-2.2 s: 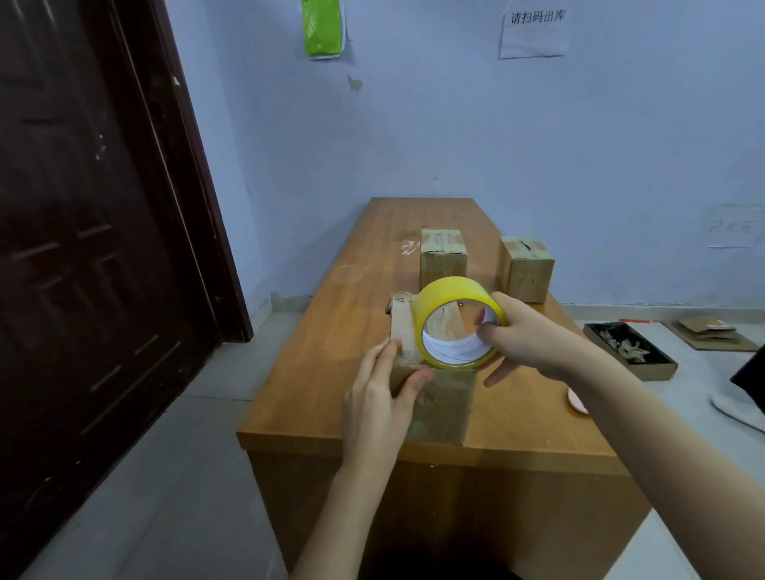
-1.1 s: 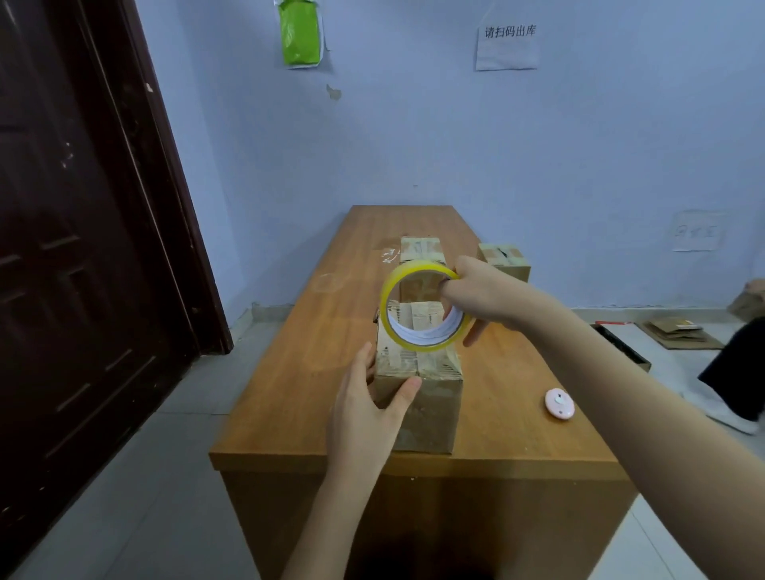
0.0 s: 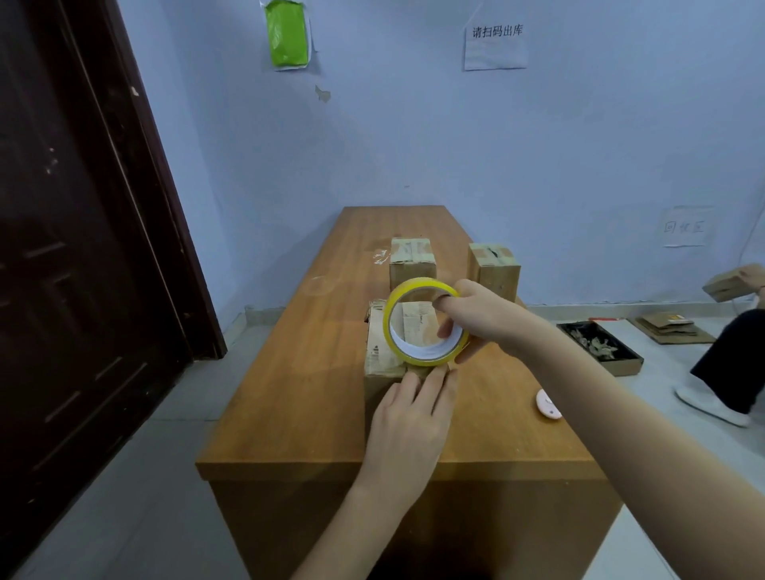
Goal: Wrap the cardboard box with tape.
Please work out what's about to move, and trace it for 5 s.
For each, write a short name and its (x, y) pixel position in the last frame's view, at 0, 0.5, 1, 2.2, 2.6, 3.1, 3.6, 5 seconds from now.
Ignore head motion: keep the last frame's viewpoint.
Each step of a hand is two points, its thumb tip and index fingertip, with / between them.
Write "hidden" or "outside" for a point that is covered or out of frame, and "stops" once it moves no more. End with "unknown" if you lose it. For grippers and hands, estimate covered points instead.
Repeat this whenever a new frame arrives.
yellow tape roll: (427, 322) (430, 320) (425, 321) (458, 307) (473, 333) (471, 331) (476, 385) (441, 338)
left hand: (445, 411)/(452, 374) (445, 414)/(445, 371) (448, 425)/(419, 384) (404, 411)/(371, 361) (402, 410)/(375, 363) (435, 386)/(419, 343) (428, 416)/(420, 354) (390, 392)/(371, 363)
right hand: (432, 299)/(433, 306) (439, 295)/(436, 314) (433, 297)/(431, 315) (483, 289)/(469, 283) (485, 332)/(488, 323) (474, 341)/(474, 328) (465, 400)/(472, 393) (454, 343)/(456, 344)

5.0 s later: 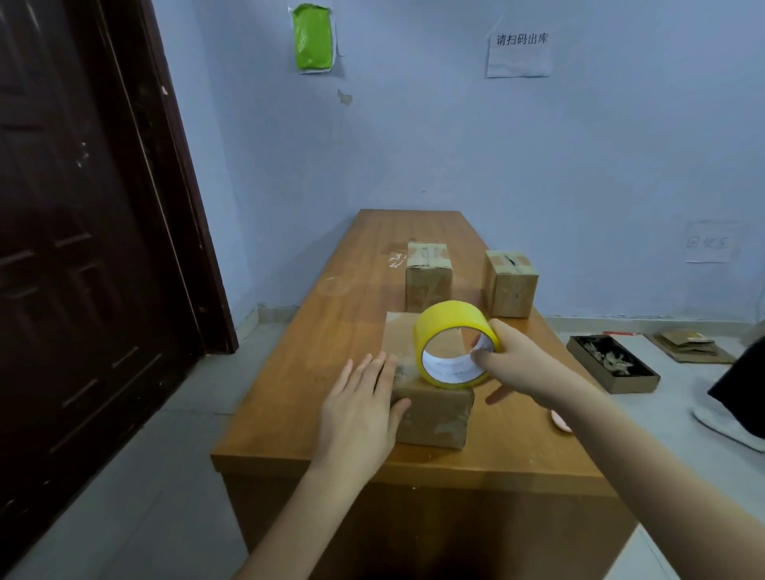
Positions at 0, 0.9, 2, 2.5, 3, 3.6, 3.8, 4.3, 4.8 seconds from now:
yellow tape roll: (458, 344) (474, 344) (511, 370) (511, 371) (500, 324) (453, 331) (433, 331) (442, 332) (466, 332)
brown cardboard box: (428, 383) (426, 379) (426, 374) (421, 374) (436, 358) (428, 378) (415, 379) stops
left hand: (405, 395)/(386, 365) (417, 424)/(413, 372) (440, 449)/(444, 373) (459, 441)/(464, 374) (476, 393)/(450, 340) (428, 378)/(398, 341) (414, 385)/(384, 348) (417, 388)/(393, 353) (419, 388)/(394, 350)
right hand: (471, 350)/(473, 351) (497, 337)/(500, 320) (519, 387)/(516, 386) (520, 389)/(517, 389) (477, 346)/(471, 347) (458, 342)/(464, 333) (444, 342)/(443, 338) (457, 345)/(451, 333) (457, 349)/(460, 346)

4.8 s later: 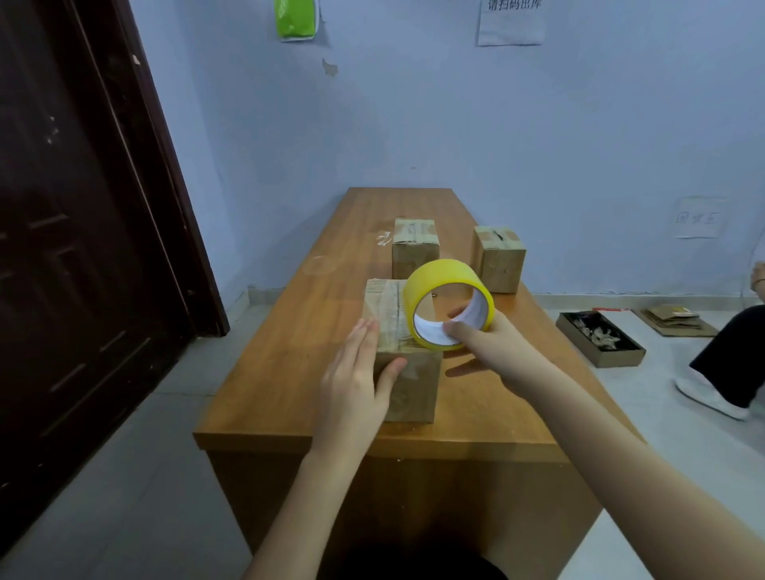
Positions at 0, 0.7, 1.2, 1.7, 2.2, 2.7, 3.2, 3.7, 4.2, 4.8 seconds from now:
yellow tape roll: (448, 305) (489, 331) (484, 348) (486, 349) (477, 312) (449, 319) (437, 325) (432, 322) (462, 325) (481, 369)
brown cardboard box: (402, 352) (408, 348) (403, 342) (401, 344) (418, 331) (415, 354) (395, 360) stops
left hand: (401, 362)/(375, 325) (404, 361)/(379, 325) (452, 364)/(430, 324) (423, 408)/(432, 341) (442, 358)/(426, 307) (401, 353)/(373, 306) (371, 374)/(359, 336) (407, 370)/(375, 323) (402, 370)/(373, 338) (400, 381)/(376, 347)
right hand: (439, 322)/(442, 320) (508, 337)/(504, 332) (492, 359)/(490, 357) (492, 359)/(488, 356) (459, 322)/(452, 328) (461, 323)/(460, 322) (453, 330)/(445, 321) (442, 329)/(439, 329) (479, 323)/(476, 328) (478, 379)/(479, 387)

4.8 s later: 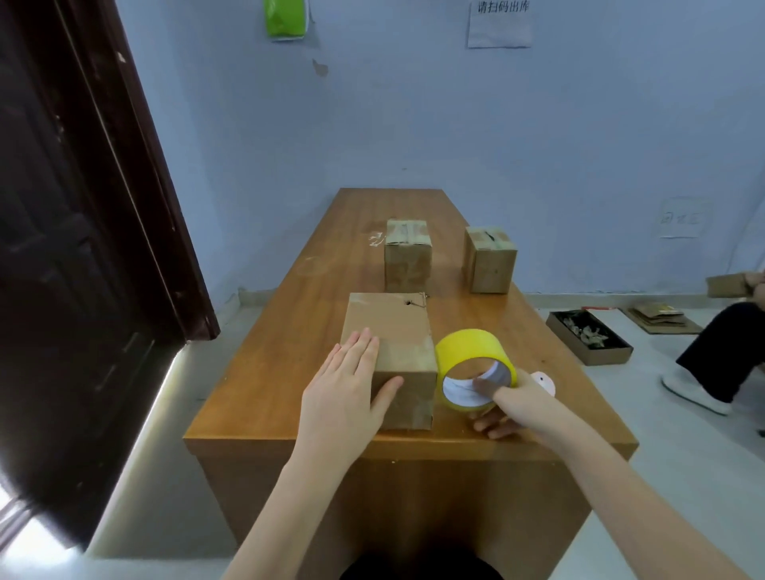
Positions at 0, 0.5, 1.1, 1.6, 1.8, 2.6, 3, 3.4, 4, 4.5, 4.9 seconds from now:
yellow tape roll: (475, 370) (473, 364) (489, 347) (488, 322) (470, 303) (407, 305) (449, 307) (440, 304) (475, 347) (473, 352) (466, 318)
brown cardboard box: (388, 360) (384, 357) (403, 352) (420, 351) (429, 344) (396, 351) (399, 349) (395, 349) (399, 345) (394, 346) (401, 328)
left hand: (395, 382)/(370, 349) (432, 414)/(414, 346) (411, 369)/(382, 305) (414, 370)/(387, 326) (410, 358)/(385, 314) (385, 359)/(365, 314) (381, 363)/(367, 318) (381, 368)/(363, 324) (410, 349)/(390, 291) (435, 361)/(444, 299) (427, 362)/(417, 309)
right hand: (472, 379)/(473, 387) (478, 377)/(474, 379) (501, 352)/(493, 350) (465, 338)/(459, 342) (467, 311)/(459, 318) (418, 317)/(424, 315) (472, 305)/(465, 307) (449, 314)/(445, 315) (478, 362)/(473, 364) (478, 365)/(472, 366) (449, 341)/(450, 332)

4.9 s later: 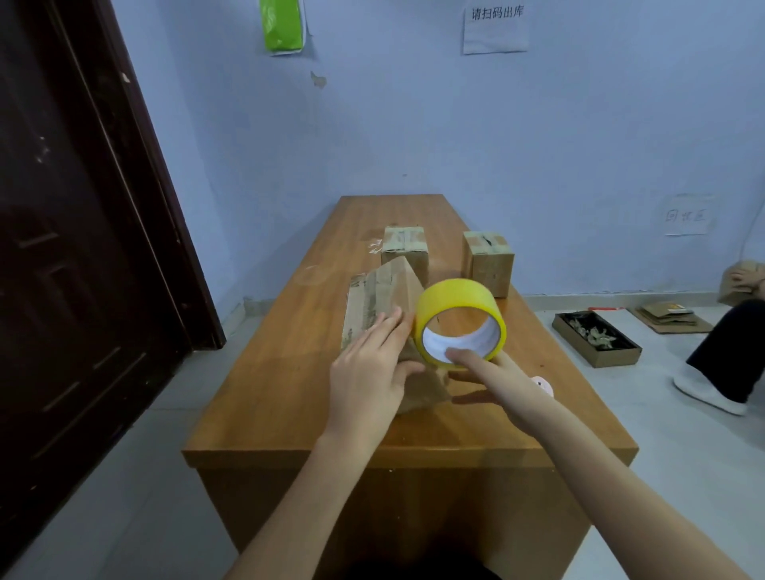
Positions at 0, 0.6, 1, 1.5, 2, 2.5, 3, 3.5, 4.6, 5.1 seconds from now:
yellow tape roll: (459, 324) (409, 320) (383, 326) (410, 325) (437, 324) (435, 326) (467, 336) (467, 335) (486, 385) (491, 386)
brown cardboard box: (394, 336) (381, 356) (382, 362) (385, 364) (388, 363) (390, 360) stops
left hand: (420, 370)/(409, 317) (369, 367)/(355, 329) (357, 385)/(346, 353) (351, 382)/(340, 341) (357, 379)/(347, 342) (391, 381)/(372, 346) (393, 387)/(372, 355) (415, 380)/(389, 347) (419, 375)/(419, 326) (435, 373)/(430, 331)
right hand: (442, 348)/(444, 339) (423, 326)/(422, 325) (401, 332)/(420, 331) (423, 336)/(428, 330) (457, 329)/(459, 327) (450, 334)/(450, 333) (487, 342)/(483, 339) (484, 332)/(482, 326) (502, 388)/(504, 377) (509, 380)/(506, 331)

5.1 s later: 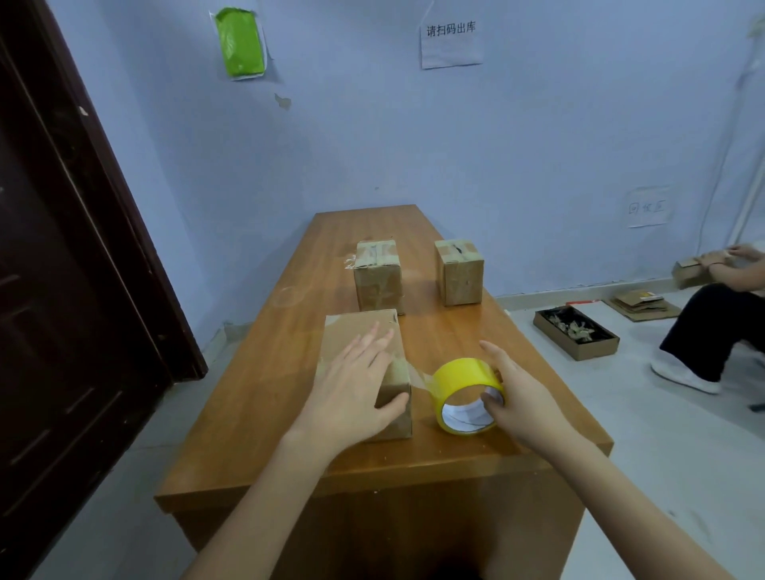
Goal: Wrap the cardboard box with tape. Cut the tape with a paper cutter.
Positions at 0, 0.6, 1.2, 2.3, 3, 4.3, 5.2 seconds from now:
yellow tape roll: (467, 396) (467, 395) (450, 400) stops
small pink oval paper cutter: hidden hidden (517, 391) (426, 350) (422, 367) (426, 396) (500, 347)
left hand: (410, 388)/(402, 346) (415, 385)/(412, 384) (411, 366)/(422, 365) (405, 394)/(395, 349) (406, 392)/(400, 340) (399, 384)/(400, 333) (400, 384)/(399, 333)
right hand: (486, 387)/(479, 338) (480, 393)/(478, 355) (504, 382)/(528, 381) (429, 336)/(429, 348) (431, 356)/(424, 358) (431, 385)/(416, 394) (497, 338)/(488, 334)

